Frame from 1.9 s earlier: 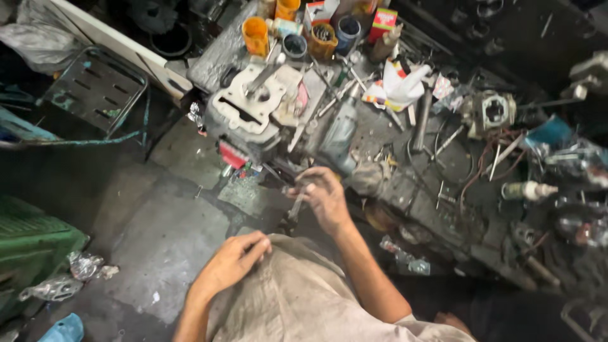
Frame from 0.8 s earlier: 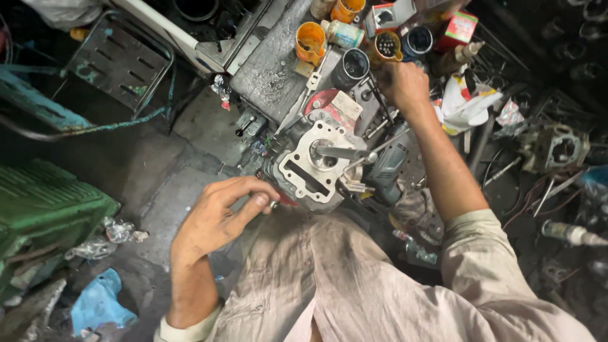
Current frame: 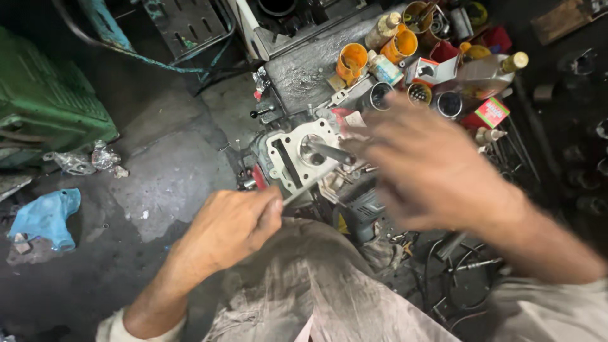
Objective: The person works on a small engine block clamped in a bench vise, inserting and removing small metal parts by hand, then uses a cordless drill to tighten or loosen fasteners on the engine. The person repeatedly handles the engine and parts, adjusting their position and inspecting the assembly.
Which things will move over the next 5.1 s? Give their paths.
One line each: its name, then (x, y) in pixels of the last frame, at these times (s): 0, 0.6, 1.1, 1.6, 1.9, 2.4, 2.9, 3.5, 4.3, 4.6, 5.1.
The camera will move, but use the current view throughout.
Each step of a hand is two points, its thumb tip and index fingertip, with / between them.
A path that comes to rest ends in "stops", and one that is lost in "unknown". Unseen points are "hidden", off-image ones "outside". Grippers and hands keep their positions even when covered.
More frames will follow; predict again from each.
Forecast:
steel T-handle valve seat cutter: (333, 154) (343, 169) (365, 187) (340, 188) (354, 187) (377, 185) (347, 184) (373, 186) (387, 196) (392, 200) (346, 170)
left hand: (283, 208)/(278, 207) (324, 217)/(322, 174) (427, 118)/(413, 120) (286, 234)/(289, 193) (380, 148)/(386, 124) (377, 149)/(349, 153) (309, 231)/(313, 181) (448, 116)/(414, 132) (356, 181)/(384, 123) (454, 178)/(435, 190) (312, 230)/(314, 212)
right hand: (398, 174)/(368, 142) (370, 238)/(359, 182) (400, 207)/(386, 181) (375, 216)/(365, 184) (391, 232)/(385, 205) (431, 181)/(425, 157) (378, 223)/(377, 182) (421, 184)/(399, 178) (383, 228)/(383, 188) (396, 190)/(366, 175) (374, 198)/(374, 176)

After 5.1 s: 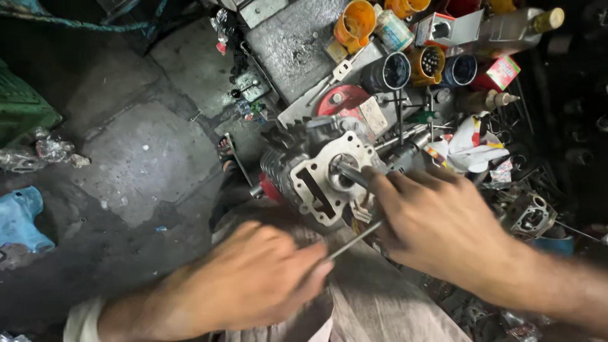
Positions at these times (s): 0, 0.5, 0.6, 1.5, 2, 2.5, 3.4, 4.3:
steel T-handle valve seat cutter: (361, 182) (326, 154) (345, 172) (312, 120) (366, 185) (568, 276) (426, 190) (432, 190)
dirty grey rag: hidden hidden hidden hidden hidden (392, 228) (392, 228) (406, 253)
left hand: (335, 263)/(331, 236) (464, 182)/(475, 154) (497, 176)/(480, 188) (332, 245)/(350, 223) (441, 195)/(425, 184) (191, 89)/(198, 91) (180, 218)/(178, 215) (192, 181)/(193, 182)
right hand: (393, 210)/(389, 181) (388, 182)/(364, 193) (398, 174)/(361, 195) (396, 244)/(387, 181) (422, 212)/(387, 196) (569, 292)/(561, 285) (395, 203)/(419, 184) (423, 251)/(425, 257)

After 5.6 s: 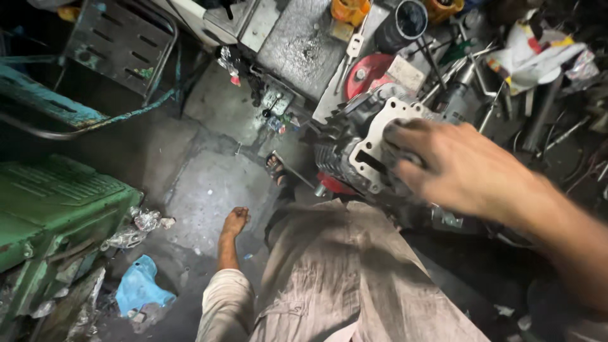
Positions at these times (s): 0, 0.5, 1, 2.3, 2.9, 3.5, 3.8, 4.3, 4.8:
dirty grey rag: (404, 152) (436, 134) (527, 178) (500, 145) stops
small engine valve: hidden hidden hidden hidden (506, 20) (435, 108) (398, 110) (397, 107) (397, 126)
thin steel valve stem: hidden hidden hidden hidden (268, 198) (323, 99) stops
left hand: (252, 200)/(250, 204) (248, 178)/(245, 174) (271, 216)/(269, 214) (305, 231)/(301, 242) (262, 194)/(265, 188) (317, 119)/(320, 101) (318, 120)/(323, 103) (317, 120)/(322, 102) (315, 116)/(325, 106)
right hand: (404, 168)/(402, 133) (421, 169)/(397, 124) (553, 183)/(536, 162) (466, 59)/(460, 39) (504, 32)/(516, 28) (428, 117)/(452, 108) (398, 114)/(419, 110) (393, 116)/(418, 113) (401, 151)/(404, 137)

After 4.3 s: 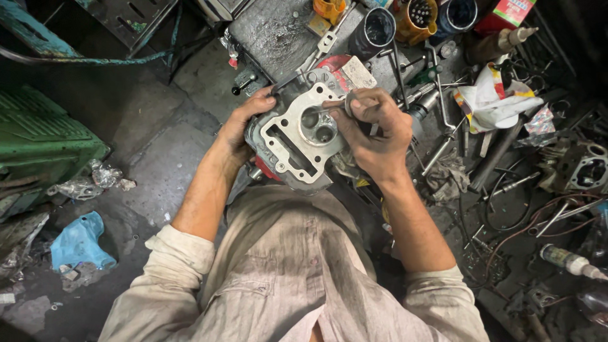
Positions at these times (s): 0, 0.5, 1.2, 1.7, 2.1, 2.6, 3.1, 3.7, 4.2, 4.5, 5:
small engine valve: (340, 103) (332, 119) (317, 119) (314, 118) (314, 118) (314, 118) (317, 118) (315, 119) (313, 119) hidden hidden
thin steel valve stem: (286, 83) (283, 81) (285, 84) (287, 81) (284, 79) (272, 84) (267, 83) (268, 83) hidden hidden hidden
left hand: (269, 101)/(285, 88) (269, 96)/(286, 92) (271, 101)/(293, 88) (270, 100)/(284, 82) (269, 99)/(288, 82) (261, 99)/(276, 90) (257, 97)/(274, 92) (260, 97)/(278, 91) (258, 96)/(275, 92) (262, 99)/(281, 88) (266, 99)/(282, 98)
right hand: (337, 111)/(358, 112) (333, 146)/(336, 131) (321, 160)/(314, 123) (333, 178)/(325, 121) (339, 169)/(336, 123) (330, 184)/(327, 126) (325, 188)/(323, 124) (322, 187)/(316, 128) (315, 180)/(311, 125) (312, 175)/(317, 122) (304, 128)/(292, 79)

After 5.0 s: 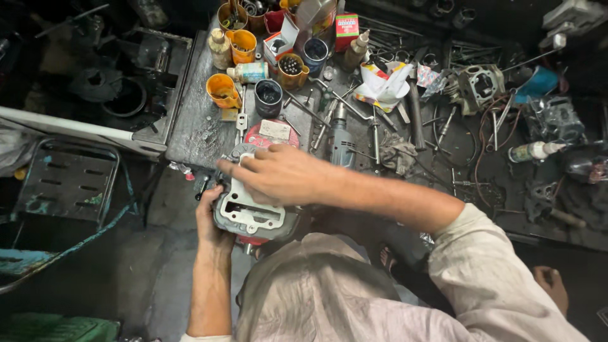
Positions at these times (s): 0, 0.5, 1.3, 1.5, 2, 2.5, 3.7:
left hand: (218, 189)/(231, 180) (224, 183)/(239, 177) (184, 183)/(192, 178) (240, 166)/(241, 161) (404, 165)/(396, 159) (354, 175)/(346, 158) (339, 185)/(322, 172)
right hand: (252, 191)/(219, 164) (384, 90)/(378, 80) (360, 145)/(359, 138) (426, 181)/(431, 173) (500, 238)/(499, 233) (483, 209)/(479, 203) (512, 104)/(524, 80)

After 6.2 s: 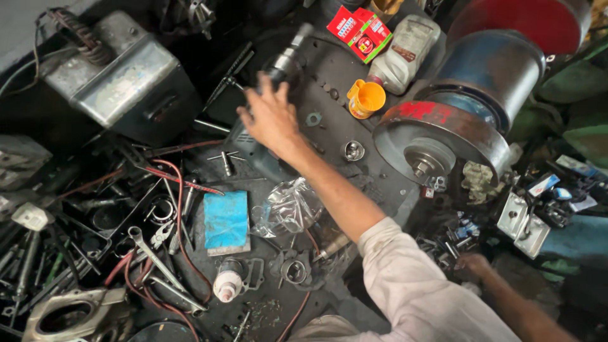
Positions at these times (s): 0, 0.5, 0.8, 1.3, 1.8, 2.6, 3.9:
dark green electric drill: (261, 128) (232, 133) (232, 133) (232, 133) (232, 133) (232, 133) hidden
right hand: (240, 116)/(247, 94) (307, 66)/(298, 44) (309, 38)/(312, 35) (206, 211)/(205, 204) (184, 336)/(178, 327) outside/(96, 341) outside

